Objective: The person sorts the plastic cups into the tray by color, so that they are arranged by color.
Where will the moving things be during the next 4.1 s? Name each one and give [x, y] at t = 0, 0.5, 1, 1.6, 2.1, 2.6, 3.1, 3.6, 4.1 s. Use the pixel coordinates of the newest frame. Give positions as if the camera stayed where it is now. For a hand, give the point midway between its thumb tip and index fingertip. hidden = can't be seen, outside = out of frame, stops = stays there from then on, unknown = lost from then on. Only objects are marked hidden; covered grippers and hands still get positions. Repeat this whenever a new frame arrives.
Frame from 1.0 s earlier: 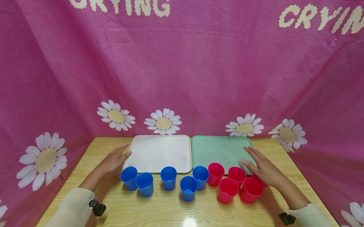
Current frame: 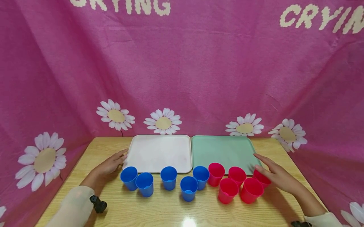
red plastic cup: [261, 178] [261, 178] [261, 178] [261, 177] [259, 174] [254, 167] [246, 158] [237, 153] [225, 149]
right hand: [254, 158] [258, 164] [261, 169] [259, 171] [258, 168] [253, 160] [246, 151] [237, 146] [226, 142]

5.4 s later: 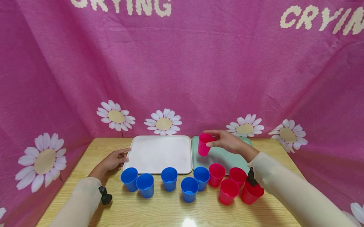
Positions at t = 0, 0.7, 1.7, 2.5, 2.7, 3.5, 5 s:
red plastic cup: [205, 144] [192, 143] [176, 141] [165, 144] stops
right hand: [206, 137] [192, 135] [177, 134] [166, 136] [166, 137] [166, 136] [185, 132]

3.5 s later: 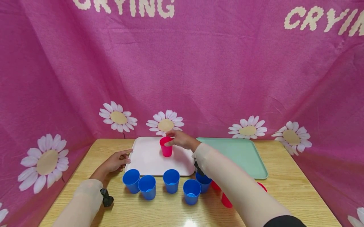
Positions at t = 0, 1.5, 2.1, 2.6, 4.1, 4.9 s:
right hand: [168, 138] [187, 133] [195, 134] [204, 136] [240, 154] [256, 172]

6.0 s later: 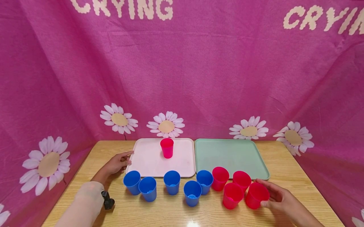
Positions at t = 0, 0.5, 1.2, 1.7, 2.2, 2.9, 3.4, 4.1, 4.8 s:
red plastic cup: [257, 196] [258, 196] [264, 190] [264, 178] [255, 165] [234, 153] [222, 147] [208, 142] [194, 139]
right hand: [257, 187] [257, 187] [264, 181] [264, 170] [254, 157] [235, 144] [223, 138] [209, 134] [196, 131]

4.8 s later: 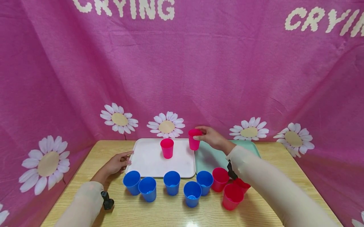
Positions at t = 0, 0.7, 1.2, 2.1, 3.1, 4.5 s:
red plastic cup: [195, 140] [188, 142] stops
right hand: [196, 132] [189, 135] [188, 136] [190, 135] [208, 134] [238, 159]

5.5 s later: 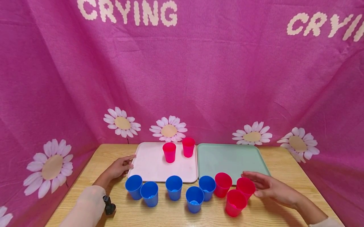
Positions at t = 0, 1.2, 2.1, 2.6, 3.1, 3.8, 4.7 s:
red plastic cup: [245, 187] [246, 187] [244, 180] [238, 173] [228, 165] [211, 161] [190, 163]
right hand: [248, 178] [246, 181] [246, 173] [240, 166] [230, 159] [213, 155] [193, 155]

